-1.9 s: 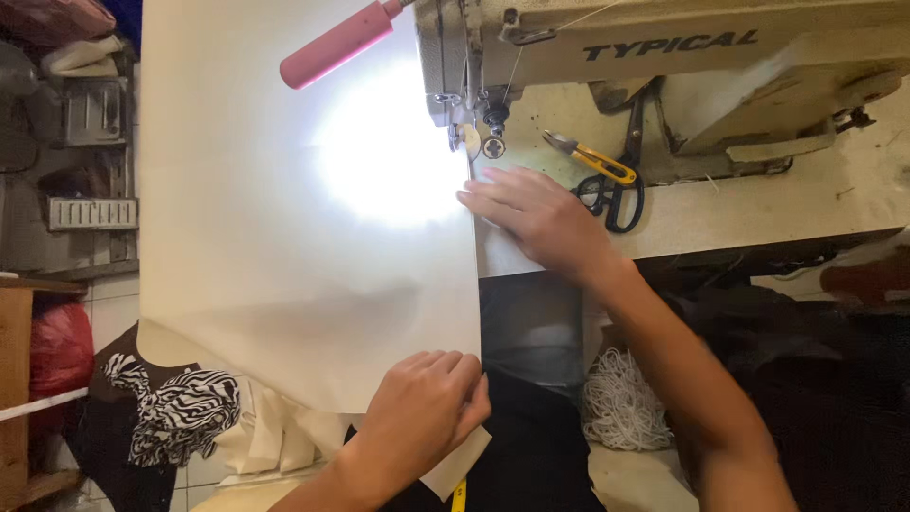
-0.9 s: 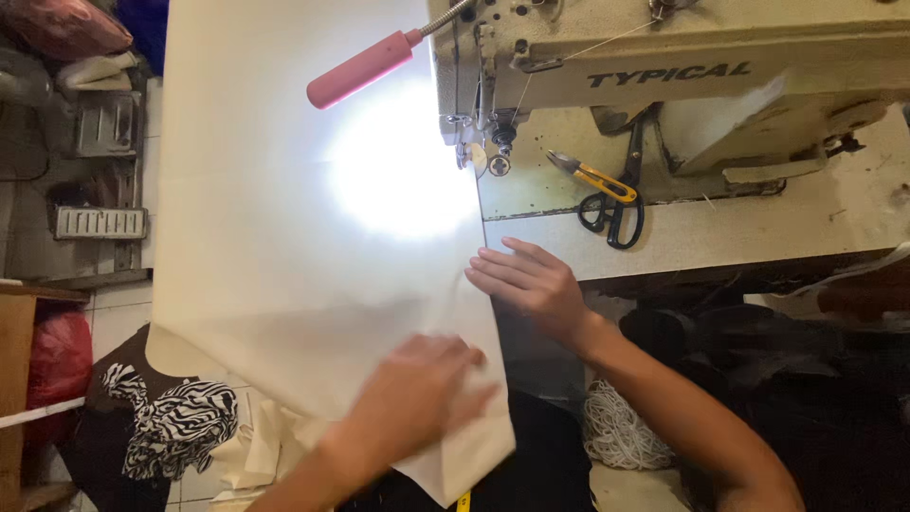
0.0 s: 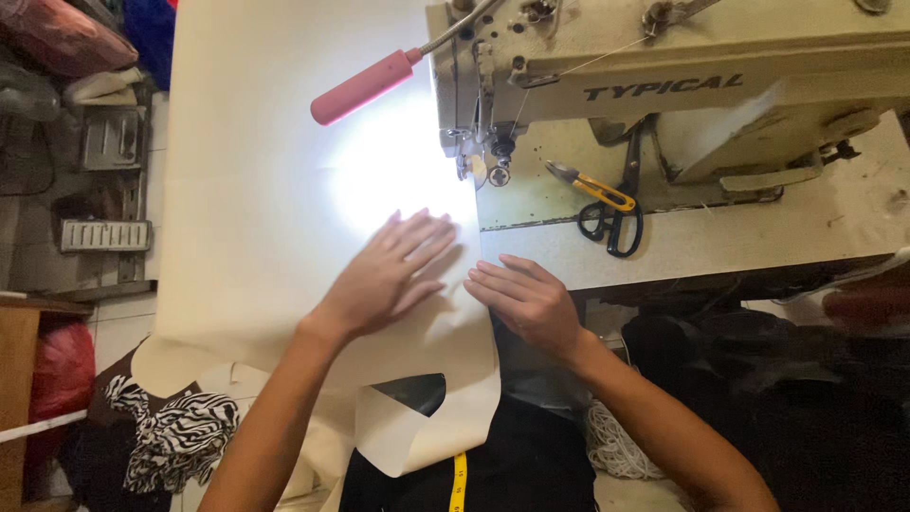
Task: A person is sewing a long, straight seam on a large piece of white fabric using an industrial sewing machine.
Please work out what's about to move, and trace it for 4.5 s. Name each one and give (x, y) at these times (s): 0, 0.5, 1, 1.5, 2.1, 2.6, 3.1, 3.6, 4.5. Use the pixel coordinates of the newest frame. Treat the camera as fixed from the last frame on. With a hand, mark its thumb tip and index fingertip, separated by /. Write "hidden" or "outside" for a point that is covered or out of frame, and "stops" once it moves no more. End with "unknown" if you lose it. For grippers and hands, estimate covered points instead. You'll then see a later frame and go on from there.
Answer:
large white fabric panel: (321, 199) (321, 183) stops
left hand: (441, 284)/(457, 233) (456, 310)/(474, 249) (453, 311)/(473, 248) (457, 315)/(474, 247) stops

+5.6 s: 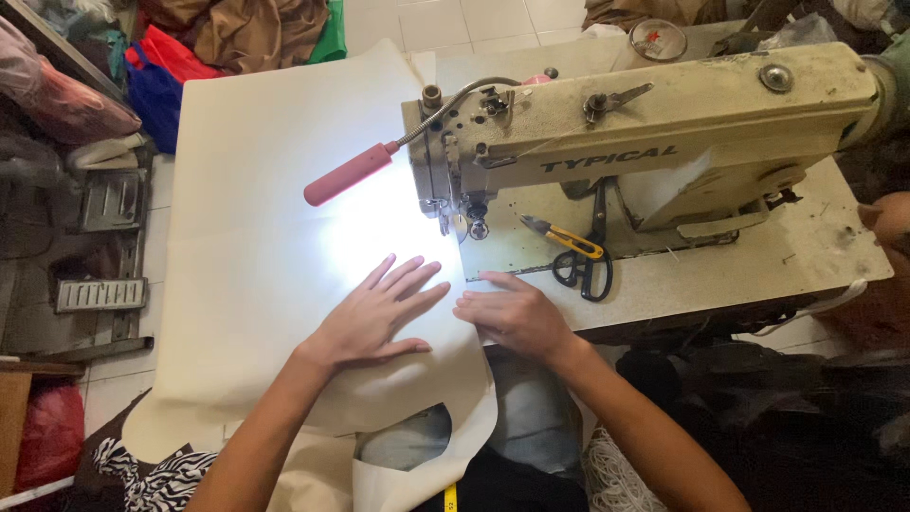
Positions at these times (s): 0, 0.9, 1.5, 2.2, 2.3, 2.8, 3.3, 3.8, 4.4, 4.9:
long white fabric strip: (434, 469) (431, 441) (460, 422) (460, 422) (460, 422) (419, 432) (409, 434) (424, 447) (431, 452) (436, 447)
left hand: (433, 348)/(451, 287) (430, 291)/(440, 233) (431, 295)/(447, 234) (429, 286)/(444, 232) (429, 285)/(440, 237) (458, 375)/(471, 337) (454, 368)/(462, 341) (455, 370)/(465, 360) (459, 378)/(456, 373) (394, 326)/(382, 273)
right hand: (465, 323)/(452, 315) (456, 268)/(445, 260) (872, 111)/(861, 85) (786, 199)/(858, 156) (708, 233)/(764, 207) (470, 373)/(468, 373) (462, 361)/(465, 364) (463, 371)/(466, 376) (475, 382)/(466, 384) (487, 385)/(471, 384)

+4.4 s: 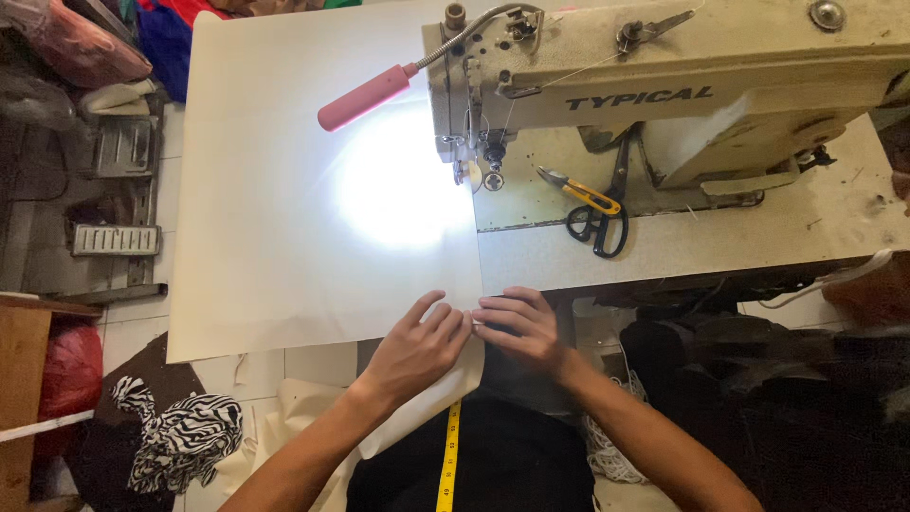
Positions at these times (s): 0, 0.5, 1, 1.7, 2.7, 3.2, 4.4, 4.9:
large white fabric panel: (321, 178) (326, 180) (325, 177) (319, 179) (318, 164) (318, 144) (315, 125) (314, 127)
long white fabric strip: (434, 394) (439, 389) (434, 390) (434, 389) (423, 370) (421, 337) (422, 309) (422, 307)
left hand: (464, 330)/(462, 326) (402, 275)/(391, 223) (447, 317)/(463, 263) (438, 343)/(468, 292) (433, 316)/(467, 265) (431, 265)/(462, 219) (436, 239)/(447, 221) (439, 223)/(441, 216)
right hand: (480, 334)/(471, 336) (493, 336)/(477, 335) (489, 335)/(474, 335) (491, 332)/(470, 332) (480, 301)/(470, 301) (470, 257)/(468, 259) (467, 242)/(466, 238) (471, 243)/(471, 239)

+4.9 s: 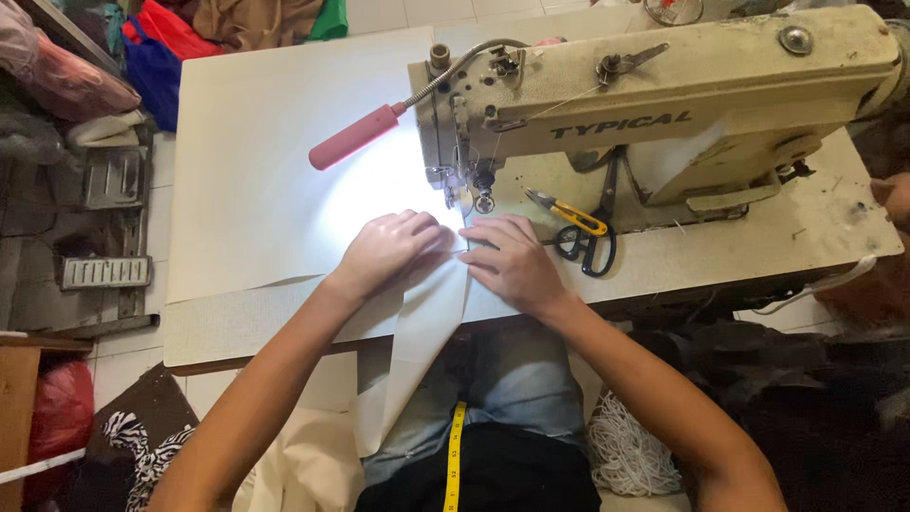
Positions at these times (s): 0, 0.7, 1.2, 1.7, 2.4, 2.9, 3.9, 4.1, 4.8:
large white fabric panel: (306, 159) (302, 159) (306, 155) (305, 150) (299, 145) (322, 134) (300, 145) stops
long white fabric strip: (419, 334) (421, 336) (418, 332) (416, 314) (418, 306) (407, 315) (419, 311) stops
sewing machine handwheel: (899, 68) (899, 68) (899, 68) (899, 68) (899, 68) outside outside outside outside
left hand: (433, 246)/(435, 239) (438, 262)/(442, 253) (437, 251)/(441, 241) (435, 230)/(440, 219) (437, 226)/(441, 215) (447, 227)/(453, 214) (445, 221)/(445, 215) (444, 222)/(441, 215) (437, 217)/(442, 212)
right hand: (466, 265)/(465, 262) (464, 270)/(460, 263) (463, 256)/(461, 253) (458, 231)/(457, 230) (541, 204)/(533, 202) outside outside outside (842, 121)/outside

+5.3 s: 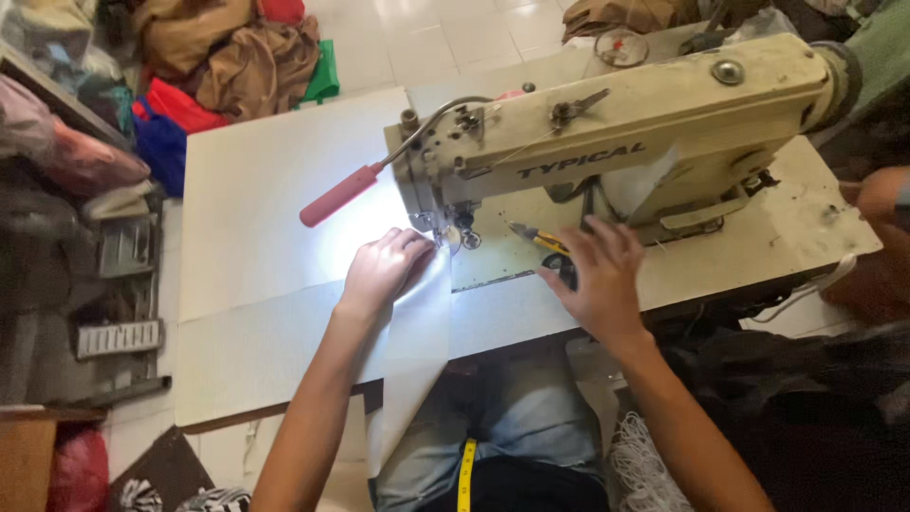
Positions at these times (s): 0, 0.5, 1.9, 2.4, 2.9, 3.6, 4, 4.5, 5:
large white fabric panel: (301, 199) (302, 200) (302, 201) (296, 202) (290, 198) (276, 213) (284, 210) (295, 185) (298, 186)
left hand: (425, 255)/(425, 251) (425, 248)/(424, 246) (406, 218)/(413, 219) (384, 142)/(386, 135) (297, 278)/(287, 285) (282, 306)/(276, 312) (281, 307)/(276, 308) (268, 176)/(259, 130) (279, 316)/(271, 281)
right hand: (539, 267)/(557, 229) (488, 237)/(478, 225) (478, 232)/(478, 227) (487, 233)/(487, 225) (486, 232)/(492, 227) (476, 232)/(486, 223) (488, 236)/(493, 223) (487, 236)/(487, 215) (470, 313)/(481, 326)

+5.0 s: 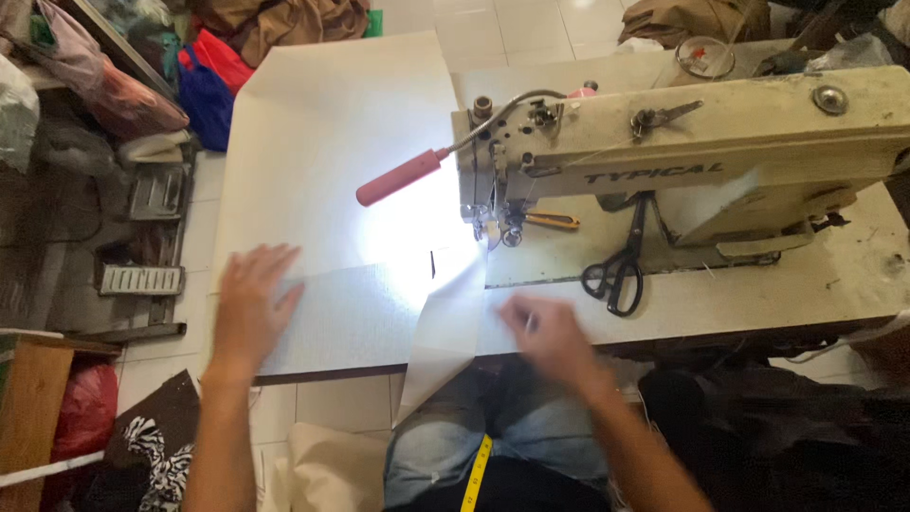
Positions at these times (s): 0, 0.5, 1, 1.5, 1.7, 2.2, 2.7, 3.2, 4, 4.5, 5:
large white fabric panel: (341, 156) (338, 169) (338, 169) (338, 169) (338, 169) (340, 160) (294, 216) (352, 366) (363, 379) (362, 378) (342, 374)
long white fabric strip: (444, 334) (439, 340) (488, 361) (458, 380) (458, 381) (456, 388) (457, 382) hidden hidden hidden hidden
left hand: (306, 285)/(302, 249) (433, 419)/(407, 383) (429, 464)/(450, 435) (412, 479)/(418, 483) (306, 339)/(303, 320) (276, 275)/(276, 266) (290, 349)/(297, 340) (473, 417)/(475, 416) (467, 251)/(440, 230) (454, 261)/(431, 192) (466, 325)/(452, 327)
right hand: (498, 312)/(507, 325) (442, 393)/(439, 379) (520, 401)/(535, 408) (467, 425)/(479, 418) (469, 419)/(479, 412) (468, 421)/(491, 376) (462, 425)/(453, 404) (492, 411)/(501, 441) (482, 425)/(494, 403) (477, 438)/(475, 424) (493, 310)/(495, 311)

